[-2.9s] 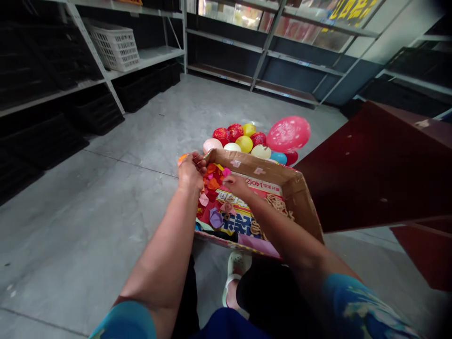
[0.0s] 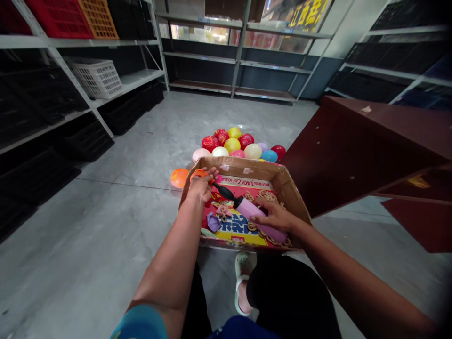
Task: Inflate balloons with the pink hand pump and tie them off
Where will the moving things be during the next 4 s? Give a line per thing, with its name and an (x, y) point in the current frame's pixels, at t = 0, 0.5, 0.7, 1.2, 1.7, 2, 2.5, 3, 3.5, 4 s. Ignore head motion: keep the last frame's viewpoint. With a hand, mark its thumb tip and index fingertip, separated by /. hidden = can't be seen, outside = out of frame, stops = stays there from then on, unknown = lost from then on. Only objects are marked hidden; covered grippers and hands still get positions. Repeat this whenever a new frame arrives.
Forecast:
pink hand pump: (251, 212) (246, 212) (243, 213) (232, 205) (238, 208) (240, 208) (244, 211) (246, 211) (240, 210) (253, 212)
orange balloon: (201, 174) (203, 174) (204, 174) (181, 171) (174, 165) (181, 164) (168, 161) (160, 163) (182, 166) (156, 163)
right hand: (252, 218)/(250, 212) (247, 218)/(244, 212) (243, 217)/(240, 213) (242, 229)/(238, 214) (243, 228)/(243, 213) (249, 227)/(246, 215) (253, 228)/(248, 217) (256, 228)/(249, 216) (247, 226)/(244, 215) (260, 226)/(253, 215)

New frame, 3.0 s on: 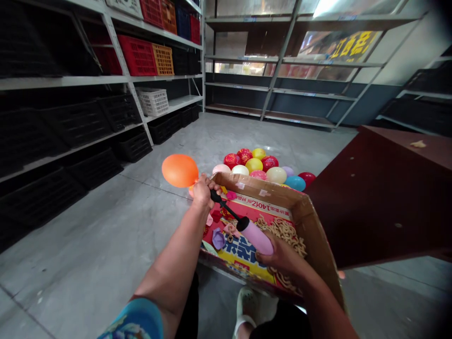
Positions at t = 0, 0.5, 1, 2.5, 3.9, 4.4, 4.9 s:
orange balloon: (180, 170) (197, 176) (177, 170) (178, 169) (193, 171) (172, 167) (194, 171)
left hand: (207, 172)/(206, 185) (222, 179)/(220, 193) (205, 170)/(203, 185) (212, 173)/(210, 187) (221, 177)/(221, 192) (206, 172)/(204, 185) (222, 180)/(221, 193)
right hand: (262, 257)/(256, 242) (252, 252)/(251, 239) (268, 256)/(261, 242) (262, 252)/(258, 238) (252, 251)/(251, 237) (267, 257)/(260, 239) (254, 249)/(251, 236)

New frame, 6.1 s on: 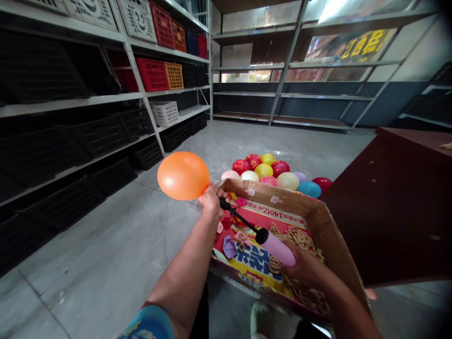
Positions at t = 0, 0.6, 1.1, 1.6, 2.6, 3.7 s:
pink hand pump: (274, 247) (262, 241) (264, 244) (271, 245) (274, 248) (262, 240)
orange balloon: (184, 176) (192, 176) (191, 180) (180, 173) (189, 177) (202, 178)
left hand: (215, 182)/(213, 193) (225, 186)/(224, 198) (225, 188)/(224, 199) (218, 182)/(217, 193) (222, 185)/(221, 195) (235, 192)/(235, 204)
right hand: (283, 267)/(274, 249) (270, 263)/(265, 249) (273, 265)/(268, 250) (279, 266)/(271, 251) (281, 266)/(273, 249) (262, 262)/(261, 236)

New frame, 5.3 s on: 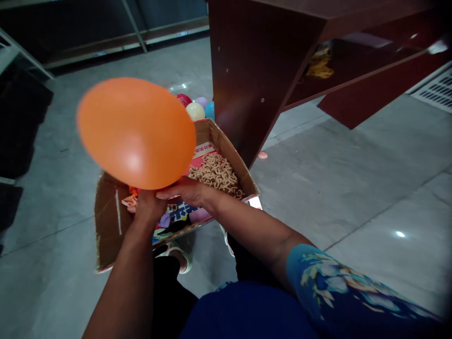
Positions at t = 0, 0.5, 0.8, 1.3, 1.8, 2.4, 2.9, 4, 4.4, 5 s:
orange balloon: (136, 133) (165, 130) (185, 132) (137, 123) (118, 151) (130, 160) (160, 180) (134, 154) (123, 143) (115, 179)
beige rubber band: hidden hidden hidden hidden (207, 163) (159, 179) (145, 174) (131, 182) (127, 185) (127, 184)
left hand: (169, 187)/(171, 178) (173, 185)/(174, 198) (170, 182)/(170, 194) (148, 169)/(152, 177) (135, 170)/(141, 176) (152, 172)/(159, 180) (156, 179)/(157, 188) unknown

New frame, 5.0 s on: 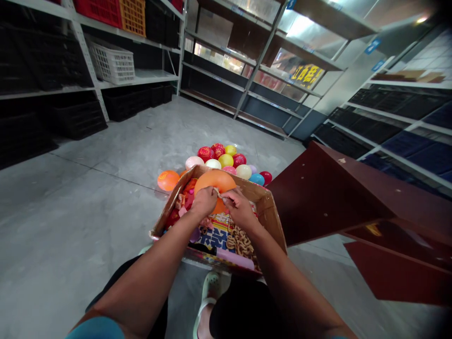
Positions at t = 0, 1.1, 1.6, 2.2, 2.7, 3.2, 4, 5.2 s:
orange balloon: (215, 186) (210, 179) (221, 170) (217, 174) (220, 176) (218, 185) (246, 163) (217, 161)
beige rubber band: (218, 193) (223, 195) (225, 193) (222, 193) (224, 194) (231, 192) (269, 156) hidden
left hand: (214, 190)/(216, 197) (221, 196)/(218, 201) (223, 192)/(222, 202) stops
right hand: (224, 199)/(219, 199) (223, 198)/(225, 199) (226, 194)/(228, 196) (225, 193)/(222, 191) (229, 191)/(228, 194) (233, 188)/(232, 190) (282, 155)/(277, 156) (216, 198)/(214, 197)

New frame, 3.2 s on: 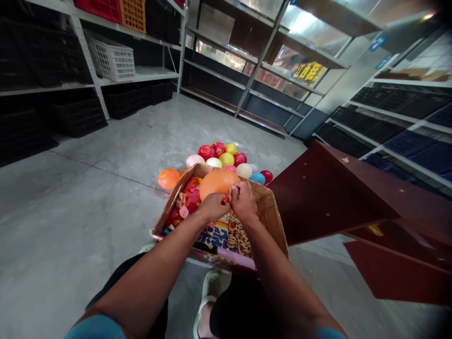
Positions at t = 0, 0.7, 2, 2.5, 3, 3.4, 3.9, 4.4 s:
pink hand pump: (231, 256) (231, 256) (231, 256) (231, 256) (241, 246) (237, 235) (233, 231) (233, 229)
orange balloon: (220, 185) (248, 161) (220, 160) stops
red balloon with gold print: hidden hidden (213, 198) (201, 190) (182, 179) (183, 179) (183, 179) (186, 182)
beige rubber band: (232, 191) (270, 155) hidden hidden hidden hidden hidden hidden
right hand: (234, 187)/(233, 189) (284, 154)/(279, 155) (217, 196)/(215, 196) (225, 239)/(224, 235) (242, 254)/(235, 242) (234, 240)/(234, 230) (231, 234)/(229, 226) (230, 233)/(230, 225)

